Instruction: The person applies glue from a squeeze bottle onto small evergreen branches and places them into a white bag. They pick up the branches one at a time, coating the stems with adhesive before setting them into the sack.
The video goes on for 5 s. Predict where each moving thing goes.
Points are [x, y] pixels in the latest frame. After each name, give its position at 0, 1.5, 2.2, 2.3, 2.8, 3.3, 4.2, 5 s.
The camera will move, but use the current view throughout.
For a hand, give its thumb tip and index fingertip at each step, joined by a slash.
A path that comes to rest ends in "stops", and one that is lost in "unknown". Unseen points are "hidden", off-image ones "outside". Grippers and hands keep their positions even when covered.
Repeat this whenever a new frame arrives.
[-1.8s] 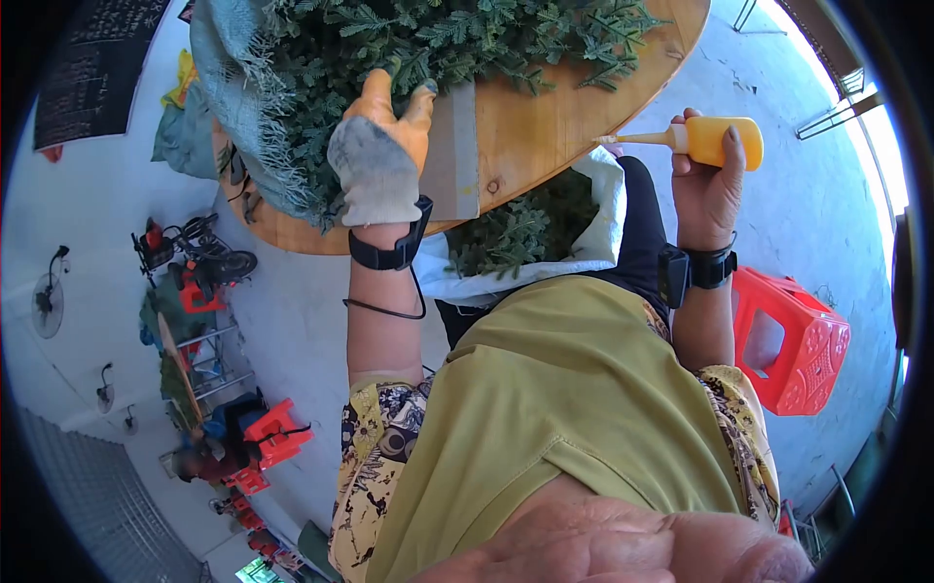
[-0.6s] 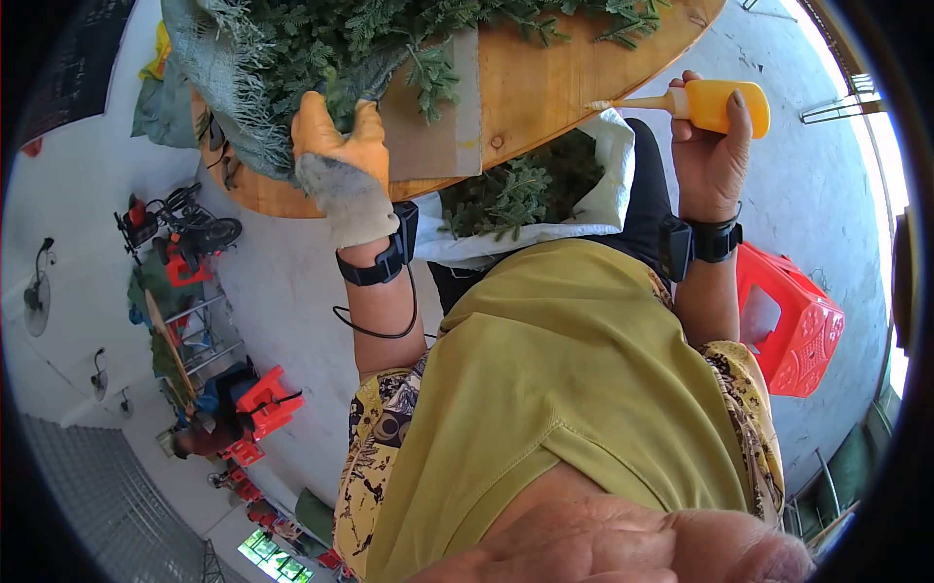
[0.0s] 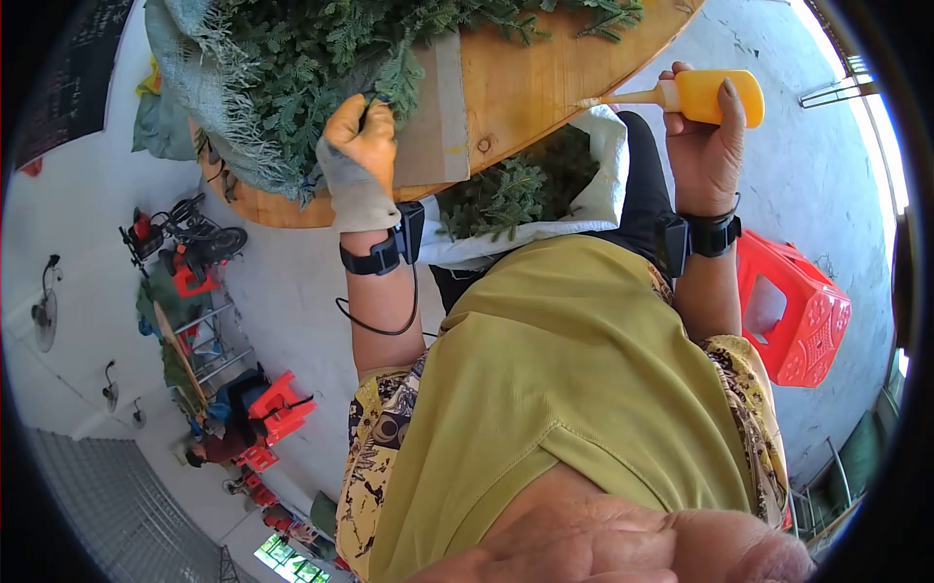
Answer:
yellow glue squeeze bottle: [714, 96] [617, 58] [650, 57] [653, 58] [673, 58] [675, 58] [691, 76] [728, 85]
small evergreen sprig: [397, 80] [458, 137] [466, 130] [467, 129] [462, 124] [472, 116] [378, 76] [500, 183]
left hand: [381, 107]/[381, 107] [421, 144]/[424, 124] [425, 139]/[432, 120] [424, 141]/[430, 120] [424, 130]/[426, 112] [474, 144]/[445, 124] [357, 101]/[352, 95] [486, 192]/[462, 156]
right hand: [728, 86]/[694, 70] [626, 44]/[591, 28] [659, 43]/[625, 28] [661, 42]/[627, 28] [684, 43]/[647, 29] [696, 45]/[655, 31] [706, 63]/[662, 45] [750, 76]/[721, 55]

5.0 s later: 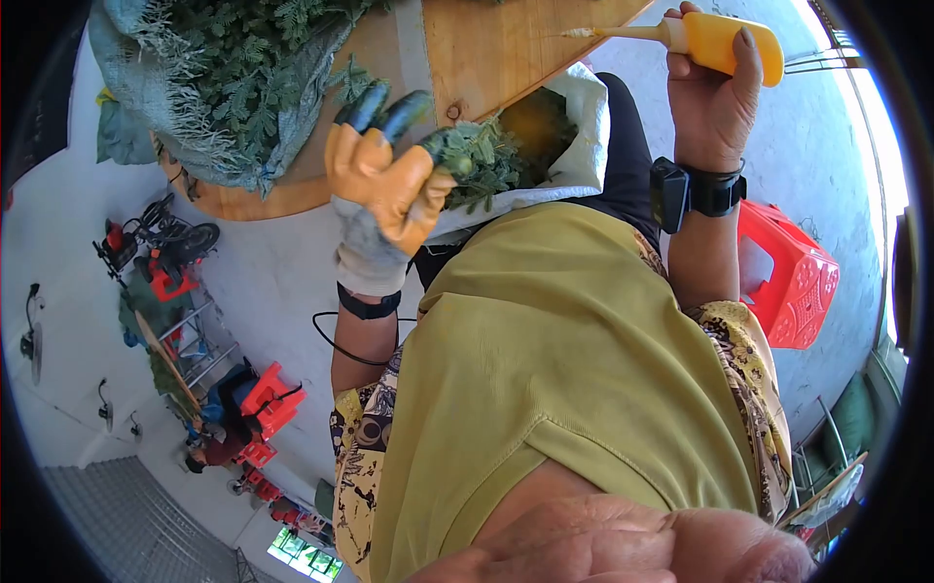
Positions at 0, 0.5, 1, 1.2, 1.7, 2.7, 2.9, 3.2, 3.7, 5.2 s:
yellow glue squeeze bottle: [724, 45] [692, 36] [655, 29] [603, 5] [546, 6] [580, 17] [588, 18] [606, 21] [647, 30] [654, 38]
small evergreen sprig: [350, 80] [350, 80] [395, 104] [385, 112] [370, 122] [373, 117] [376, 114] [382, 113] [382, 171] hidden
left hand: [458, 163]/[429, 125] [390, 122]/[333, 123] [375, 138]/[361, 135] [377, 135]/[357, 135] [379, 141]/[357, 126] [368, 137]/[357, 100] [368, 137]/[355, 99] [369, 134]/[355, 100] [371, 179]/[361, 146] [345, 125]/[342, 110]

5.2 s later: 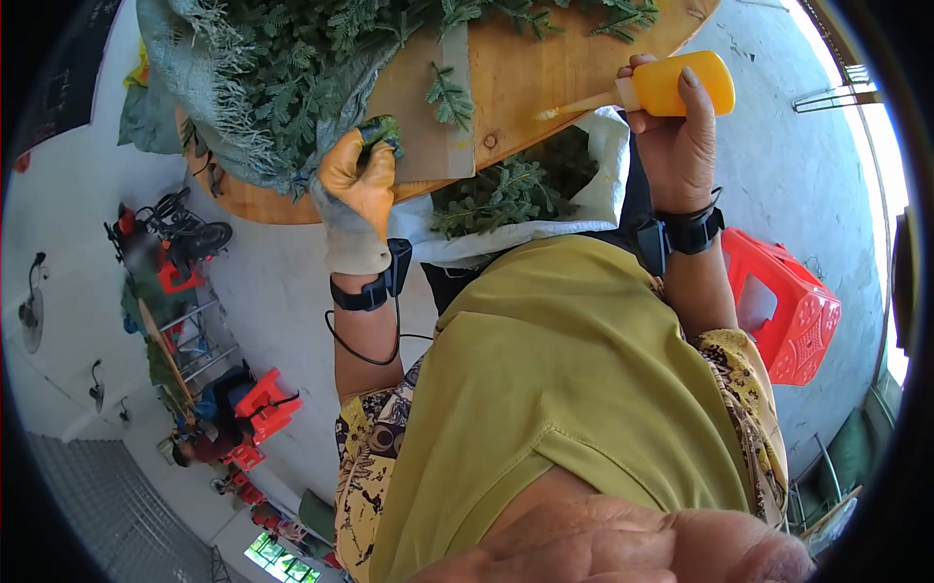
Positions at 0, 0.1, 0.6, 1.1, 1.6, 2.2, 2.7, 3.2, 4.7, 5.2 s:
yellow glue squeeze bottle: [677, 85] [674, 83] [682, 78] [606, 57] [569, 58] [611, 61] [643, 67] [674, 75] [690, 83] [658, 82]
small evergreen sprig: [448, 98] [448, 98] [450, 100] [432, 137] [419, 145] [437, 137] [441, 136] [443, 148] hidden hidden
small evergreen sprig: hidden hidden hidden hidden hidden hidden hidden hidden [356, 117] [424, 195]
left hand: [386, 141]/[384, 126] [401, 147]/[385, 138] [430, 137]/[414, 140] [417, 164]/[394, 167] [417, 165]/[393, 173] [421, 164]/[397, 171] [417, 164]/[395, 170] [407, 183]/[390, 186] [380, 143]/[390, 128] [434, 194]/[428, 163]
right hand: [688, 73]/[659, 58] [686, 70]/[656, 55] [698, 64]/[661, 45] [617, 41]/[578, 30] [573, 44]/[544, 35] [617, 48]/[588, 37] [651, 54]/[624, 42] [688, 60]/[653, 42] [708, 73]/[664, 54] [691, 75]/[630, 36]

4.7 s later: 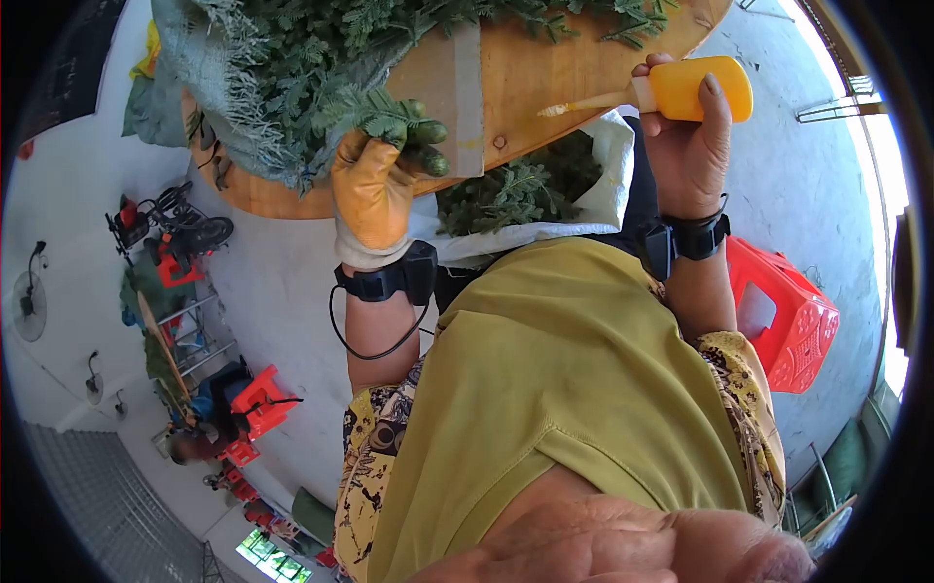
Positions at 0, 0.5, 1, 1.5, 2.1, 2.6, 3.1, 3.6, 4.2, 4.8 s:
yellow glue squeeze bottle: [693, 89] [663, 87] [631, 93] [643, 95] [657, 96] [663, 96] [685, 95] [701, 96] [692, 94] [683, 94]
small evergreen sprig: [368, 112] [432, 191] [435, 195] [438, 192] [438, 194] [436, 198] [437, 223] hidden hidden hidden
left hand: [391, 139]/[401, 124] [442, 190]/[437, 160] [447, 195]/[443, 164] [452, 189]/[451, 164] [439, 185]/[446, 167] [442, 199]/[439, 168] [427, 231]/[431, 223] [414, 61]/[390, 61] [396, 148]/[375, 143] [401, 134]/[396, 132]
right hand: [711, 79]/[669, 60] [694, 80]/[637, 42] [658, 80]/[592, 55] [673, 82]/[614, 61] [684, 85]/[631, 65] [684, 83]/[638, 63] [704, 84]/[665, 60] [719, 86]/[684, 68] [708, 85]/[674, 67] [698, 82]/[663, 63]

